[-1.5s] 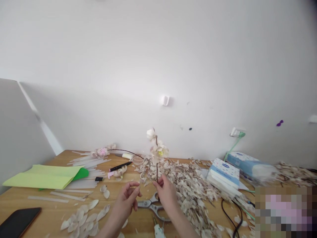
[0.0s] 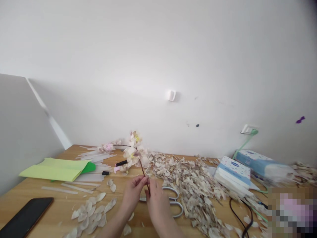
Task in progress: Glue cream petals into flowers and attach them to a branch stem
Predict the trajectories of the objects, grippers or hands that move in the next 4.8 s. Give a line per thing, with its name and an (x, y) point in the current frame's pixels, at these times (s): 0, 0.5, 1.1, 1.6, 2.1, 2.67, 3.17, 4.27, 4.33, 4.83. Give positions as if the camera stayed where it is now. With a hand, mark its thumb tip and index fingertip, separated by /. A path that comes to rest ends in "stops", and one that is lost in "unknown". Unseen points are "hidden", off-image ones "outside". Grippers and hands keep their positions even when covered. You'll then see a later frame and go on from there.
brown branch with cream flowers: (140, 161) (142, 164) (141, 167) (146, 168) (147, 158) (143, 168) (136, 163) (141, 142) (142, 141) (145, 138)
left hand: (150, 176)/(150, 181) (147, 180)/(149, 185) (147, 178)/(147, 183) (152, 183)/(151, 191) (153, 184)/(154, 192) (148, 178)/(150, 185) (140, 173)/(142, 177) (143, 153)/(142, 152) (144, 152)/(143, 151) (146, 146)/(145, 145)
right hand: (151, 190)/(146, 184) (144, 172)/(146, 173) (217, 167)/(214, 176) (148, 175)/(154, 172) (148, 164)/(146, 166) (187, 166)/(186, 176) (220, 183)/(221, 197) (195, 199)/(195, 206) (194, 199)/(193, 205) (193, 198)/(192, 206)

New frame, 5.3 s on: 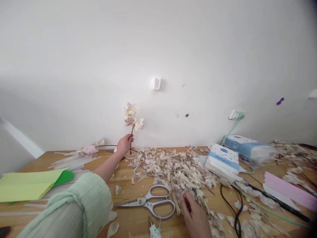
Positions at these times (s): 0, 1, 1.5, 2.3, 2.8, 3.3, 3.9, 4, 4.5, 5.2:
brown branch with cream flowers: (133, 128) (130, 133) (131, 131) (138, 157) (138, 161) (148, 166) (139, 172) (145, 177) (155, 184) (157, 187)
left hand: (134, 137)/(134, 135) (132, 142)/(131, 139) (134, 139)/(133, 137) (147, 173)/(145, 174) (154, 181)/(153, 180) (152, 180)/(152, 176) (154, 186)/(153, 198) (159, 193)/(157, 207) (171, 208)/(168, 225) (170, 212)/(166, 229)
right hand: (181, 197)/(182, 206) (179, 199)/(179, 206) (179, 199)/(179, 207) (160, 196)/(158, 190) (155, 194)/(154, 193) (155, 194)/(157, 193) (156, 207)/(160, 188) (162, 197)/(168, 176) (168, 187)/(176, 173) (172, 186)/(179, 172)

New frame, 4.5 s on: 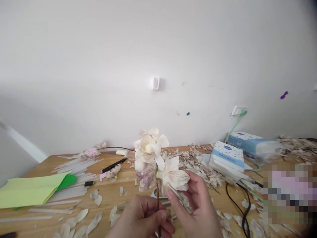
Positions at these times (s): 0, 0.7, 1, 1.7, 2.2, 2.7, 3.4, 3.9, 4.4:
brown branch with cream flowers: (158, 185) (160, 189) (160, 189) (146, 181) (130, 177) (127, 182) (100, 165) (74, 160) (74, 160)
single cream flower: (113, 172) (113, 172) (113, 172) (113, 172) (113, 172) (113, 172) hidden hidden (119, 166)
left hand: (175, 210)/(172, 228) (174, 215)/(171, 232) (176, 217)/(171, 233) (157, 194)/(158, 204) (136, 179)/(140, 181) (134, 184)/(136, 188) (106, 169)/(111, 170) (81, 163)/(90, 161) (79, 163)/(89, 160)
right hand: (171, 188)/(179, 173) (175, 187)/(182, 172) (174, 188)/(182, 172) (179, 188)/(191, 172) (135, 232)/(135, 227) (127, 228)/(128, 232) (134, 213)/(131, 210) unknown

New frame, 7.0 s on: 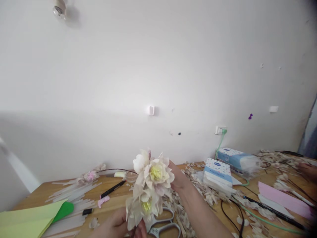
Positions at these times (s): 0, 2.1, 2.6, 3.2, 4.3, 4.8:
brown branch with cream flowers: hidden (126, 201) (126, 203) (129, 207) (123, 213) (120, 205)
single cream flower: (158, 175) (134, 212) (135, 213) (137, 218) (141, 230) (142, 232)
right hand: (154, 166)/(150, 169) outside outside (150, 217)/(153, 230) (144, 206)/(147, 217) (173, 178)/(175, 188)

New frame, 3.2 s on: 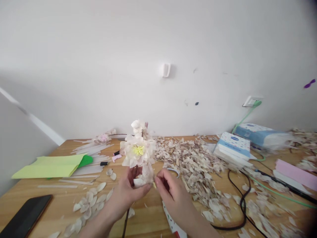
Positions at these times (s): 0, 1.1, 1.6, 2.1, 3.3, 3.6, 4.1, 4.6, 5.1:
brown branch with cream flowers: (137, 168) (131, 171) (128, 165) (127, 166) (130, 168) (127, 166) (124, 164) (122, 163) (125, 163)
single cream flower: (145, 178) (149, 187) (150, 188) (145, 190) (146, 195) (141, 192) (139, 190) (138, 188) (139, 194)
grey scissors: (166, 178) (166, 178) (166, 178) (166, 178) (166, 178) (166, 178) (158, 180) (184, 167) (168, 181)
left hand: (153, 182)/(145, 167) (150, 180)/(142, 172) (146, 177)/(135, 168) (144, 177)/(134, 165) (146, 183)/(138, 169) (142, 180)/(134, 166) (140, 177)/(132, 163) (138, 175)/(130, 161) (139, 183)/(129, 168)
right hand: (158, 178)/(160, 188) (152, 169)/(155, 178) (186, 147)/(188, 157) (171, 172)/(169, 175) (179, 151)/(189, 154) (194, 160)/(199, 156) (170, 183)/(164, 177) (186, 177)/(186, 170) (175, 200)/(173, 181)

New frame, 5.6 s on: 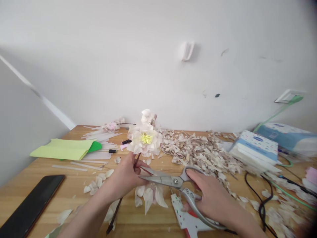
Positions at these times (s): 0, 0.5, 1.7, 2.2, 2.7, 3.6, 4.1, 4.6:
single cream flower: (151, 193) (149, 189) (150, 192) (152, 189) (150, 188) (150, 184) (153, 186) (155, 188)
grey scissors: (179, 182) (193, 172) (172, 176) stops
white hot glue gun: (188, 221) (188, 221) (188, 221) (188, 221) (188, 221) (193, 218) (200, 205) (210, 186)
left hand: (151, 183)/(141, 166) (151, 176)/(138, 163) (154, 178)/(141, 164) (153, 176)/(142, 162) (153, 173)/(145, 153) (152, 169)/(142, 151) (156, 170)/(144, 154) (159, 173)/(148, 157)
right hand: (186, 203)/(190, 188) (195, 186)/(199, 180) (152, 170)/(153, 174) (241, 152)/(243, 165) (217, 175)/(214, 172) (206, 222)/(195, 212) unknown

